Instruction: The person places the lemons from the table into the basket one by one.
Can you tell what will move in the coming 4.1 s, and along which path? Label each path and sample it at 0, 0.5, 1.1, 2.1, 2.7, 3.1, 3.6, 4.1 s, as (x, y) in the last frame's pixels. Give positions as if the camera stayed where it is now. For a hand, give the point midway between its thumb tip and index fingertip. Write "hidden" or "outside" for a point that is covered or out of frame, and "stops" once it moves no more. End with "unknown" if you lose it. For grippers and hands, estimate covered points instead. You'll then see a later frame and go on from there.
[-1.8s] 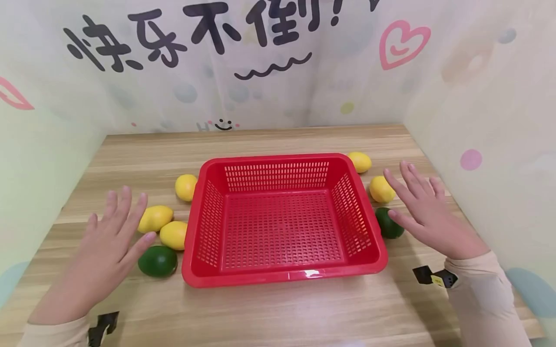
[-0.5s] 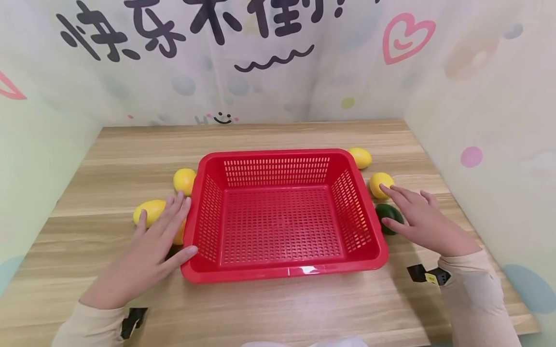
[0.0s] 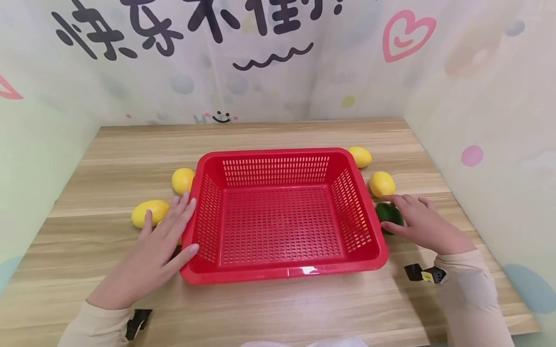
dark green lemon: (388, 218) (388, 216) (388, 216) (398, 203) (397, 193) (395, 182) (389, 173) (382, 166)
right hand: (379, 212) (382, 215) (382, 216) (393, 205) (394, 193) (391, 185) (386, 175) (380, 168)

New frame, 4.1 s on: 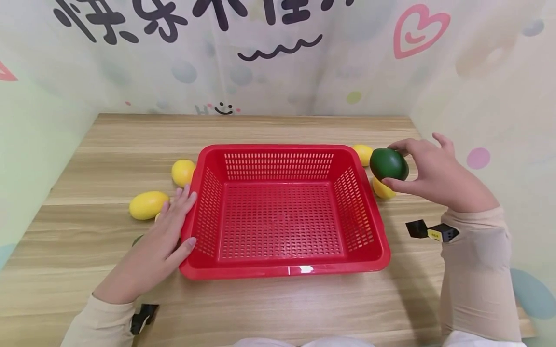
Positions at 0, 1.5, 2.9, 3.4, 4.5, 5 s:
dark green lemon: (389, 166) (357, 159) (324, 164) (316, 165) (297, 162) (294, 160)
right hand: (386, 168) (354, 161) (322, 166) (313, 168) (295, 163) (291, 161)

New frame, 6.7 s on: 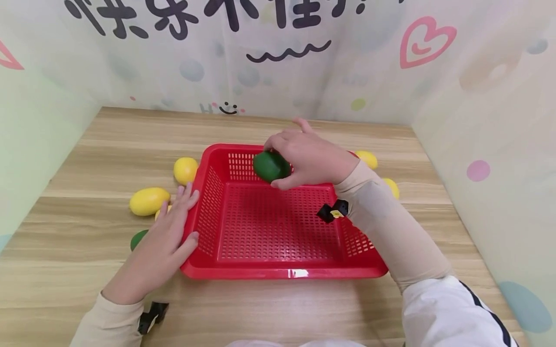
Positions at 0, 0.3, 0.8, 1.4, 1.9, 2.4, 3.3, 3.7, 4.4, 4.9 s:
dark green lemon: (272, 168) (266, 172) (263, 177) (259, 183) (256, 187) (253, 189) (248, 198) stops
right hand: (269, 169) (263, 173) (260, 178) (255, 186) (253, 191) (250, 193) (245, 201) stops

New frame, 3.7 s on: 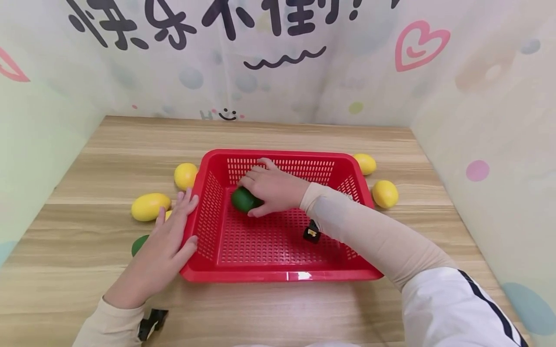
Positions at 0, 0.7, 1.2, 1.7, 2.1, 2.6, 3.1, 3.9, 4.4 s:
right hand: (243, 202) (242, 202) (243, 202) (243, 201) (244, 201) (248, 198) (255, 190) (274, 179) (296, 166)

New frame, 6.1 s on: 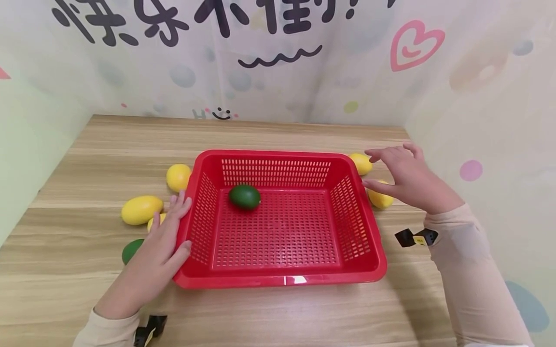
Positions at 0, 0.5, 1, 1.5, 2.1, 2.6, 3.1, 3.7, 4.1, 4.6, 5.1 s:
yellow lemon: (381, 195) (381, 195) (381, 195) (381, 195) (381, 195) (381, 195) (378, 193) (377, 193) (379, 192) (388, 183) (392, 176)
right hand: (364, 171) (368, 175) (370, 178) (376, 177) (379, 185) (378, 188) (375, 190) (375, 191) (376, 188) (386, 182) (392, 172)

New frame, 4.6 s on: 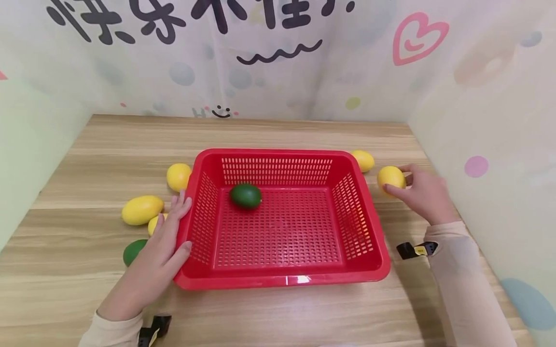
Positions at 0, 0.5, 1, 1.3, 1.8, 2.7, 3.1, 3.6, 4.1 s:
yellow lemon: (391, 180) (395, 172) (401, 162) (398, 157) (393, 149) (382, 142) (373, 139) (364, 139) (358, 140)
right hand: (389, 179) (395, 169) (401, 159) (398, 154) (392, 147) (381, 140) (371, 136) (363, 137) (356, 137)

